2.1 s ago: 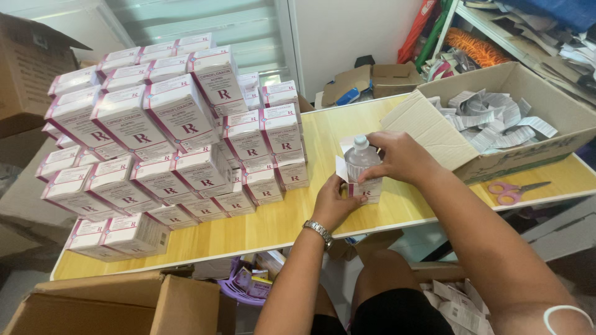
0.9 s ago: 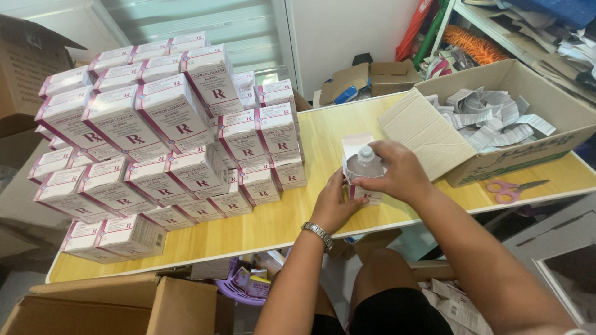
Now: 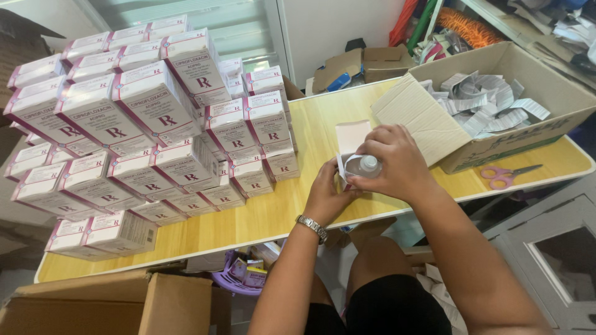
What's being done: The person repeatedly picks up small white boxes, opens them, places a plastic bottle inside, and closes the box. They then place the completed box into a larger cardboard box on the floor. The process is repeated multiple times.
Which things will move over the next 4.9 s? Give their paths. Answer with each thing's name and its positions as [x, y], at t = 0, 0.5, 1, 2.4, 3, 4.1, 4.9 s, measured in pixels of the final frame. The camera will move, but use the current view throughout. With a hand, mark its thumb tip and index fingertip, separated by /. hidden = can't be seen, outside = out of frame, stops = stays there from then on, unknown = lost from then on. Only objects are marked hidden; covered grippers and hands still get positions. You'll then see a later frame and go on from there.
white and pink Rx medicine box: [359, 172] [359, 174] [360, 173] [354, 166] [327, 189] [165, 220] [142, 231]
left hand: [360, 192]/[345, 158] [362, 191]/[342, 151] [360, 193]/[342, 146] [359, 186]/[331, 145] [334, 204]/[304, 185] [179, 231]/[126, 244] [438, 277]/[440, 244]
right hand: [352, 179]/[360, 154] [352, 174]/[368, 134] [353, 180]/[361, 153] [364, 163]/[362, 159] [315, 204]/[320, 190] [293, 214]/[293, 204] [455, 238]/[450, 231]

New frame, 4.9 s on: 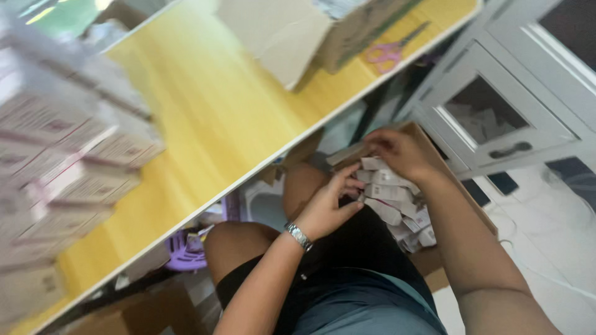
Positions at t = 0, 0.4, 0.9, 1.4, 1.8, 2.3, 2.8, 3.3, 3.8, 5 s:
white and pink Rx medicine box: hidden hidden [386, 164] [384, 166] [388, 161] [161, 139] [198, 146] [210, 141] [199, 152] [169, 164]
left hand: [360, 205]/[356, 168] [387, 163]/[388, 159] [367, 167]/[365, 163] [371, 166]/[352, 155] [376, 225]/[333, 146] [171, 135]/[140, 113] [165, 147]/[118, 116] [152, 161]/[165, 107] [212, 165]/[173, 116] [174, 153]/[184, 128]
right hand: [373, 150]/[368, 142] [400, 189]/[395, 190] [390, 165]/[395, 167] [398, 178]/[398, 171] [404, 155]/[409, 135] [206, 134]/[189, 96] [214, 120]/[192, 100] [213, 126]/[202, 85] [209, 151]/[193, 95] [190, 178]/[192, 160]

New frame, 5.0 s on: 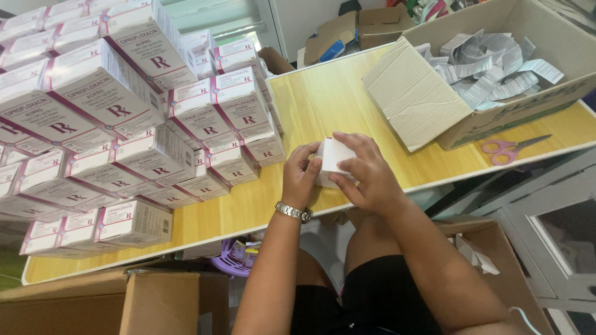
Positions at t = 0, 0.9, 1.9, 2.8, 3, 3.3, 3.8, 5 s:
white and pink Rx medicine box: [334, 162] [352, 164] [336, 139] [337, 142] [338, 141] [336, 138] [330, 143] [351, 122]
left hand: [321, 159]/[322, 145] [334, 175]/[320, 135] [337, 163]/[316, 134] [356, 162]/[311, 117] [370, 174]/[344, 116] [364, 155]/[334, 106] [354, 156]/[323, 124] [128, 228]/[116, 183]
right hand: [331, 178]/[341, 165] [356, 134]/[352, 139] [346, 155]/[360, 119] [349, 157]/[360, 138] [350, 157]/[360, 140] [350, 157]/[360, 141] [348, 157]/[354, 138] [228, 309]/[222, 296]

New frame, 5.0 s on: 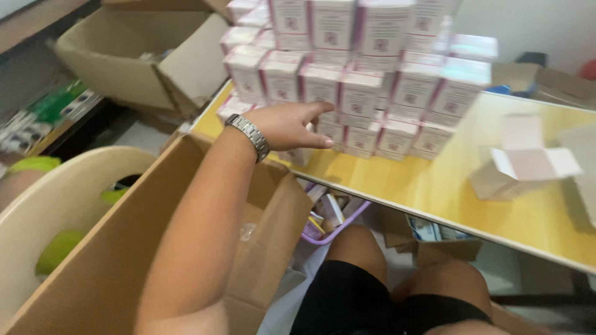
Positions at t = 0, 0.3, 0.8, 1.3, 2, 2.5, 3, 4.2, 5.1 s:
white and pink Rx medicine box: [517, 172] [517, 172] [517, 172] [517, 172] [517, 172] [494, 192] [478, 191] [495, 198] [490, 194]
clear plastic bottle: hidden hidden hidden [232, 290] [396, 214] outside [546, 177] hidden [539, 179]
folded paper leaflet: hidden hidden hidden hidden hidden hidden hidden [580, 154] [536, 177]
left hand: [328, 149]/[329, 110] [235, 235]/[232, 217] [213, 324]/[227, 279] [237, 306]/[242, 286] [381, 246]/[394, 177] [512, 213]/[486, 163] [511, 209]/[504, 171] [518, 215]/[481, 146] [516, 204]/[524, 165]
right hand: [336, 261]/[338, 248] [322, 288]/[320, 276] outside/[305, 330] [255, 316]/[246, 310] [383, 231]/[392, 183] outside [530, 190]/[558, 157] outside [559, 178]/[561, 175]

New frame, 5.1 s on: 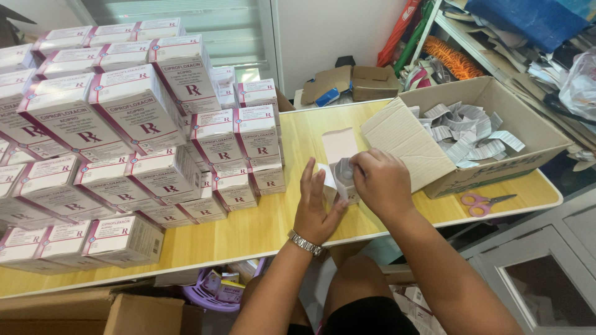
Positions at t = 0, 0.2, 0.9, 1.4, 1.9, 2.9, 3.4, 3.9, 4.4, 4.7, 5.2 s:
left hand: [343, 199]/[327, 169] [349, 203]/[341, 174] [339, 197]/[335, 180] [340, 194]/[327, 176] [338, 195]/[324, 174] [340, 198]/[322, 172] [340, 195]/[318, 169] [340, 196]/[324, 171] [334, 188]/[323, 168] stops
right hand: [355, 168]/[355, 166] [356, 164]/[355, 162] [346, 170]/[342, 165] [338, 170]/[335, 165] [341, 173]/[333, 170] [340, 175]/[340, 171] [356, 171]/[348, 162] [387, 150]/[380, 141] [357, 169]/[345, 154] [348, 177]/[346, 173] [351, 174]/[347, 173]

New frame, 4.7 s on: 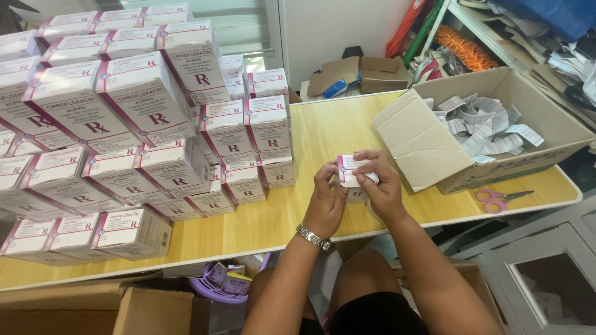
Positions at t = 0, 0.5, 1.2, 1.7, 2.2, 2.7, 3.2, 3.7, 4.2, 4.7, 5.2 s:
white and pink Rx medicine box: [356, 178] [355, 178] [276, 209] [176, 216] [164, 226] stops
white and pink Rx medicine box: hidden hidden hidden hidden hidden [419, 330] [419, 330] [422, 324] [433, 311] [457, 307] [536, 244]
left hand: [347, 187]/[336, 166] [346, 187]/[336, 163] [297, 223]/[260, 209] [195, 223]/[140, 230] [346, 274]/[347, 251] [468, 294]/[472, 282] [418, 269]/[418, 270] [416, 276]/[417, 278] [419, 274]/[421, 276] [436, 235]/[448, 238] [361, 196]/[371, 194]
right hand: [360, 173]/[358, 169] [363, 170]/[359, 168] [309, 230]/[295, 196] [259, 274]/[257, 257] [338, 252]/[337, 236] [451, 314]/[453, 307] [415, 334]/[433, 321] [446, 320]/[434, 319] [457, 295]/[448, 292] [474, 311]/[489, 315] [552, 276]/[595, 289]

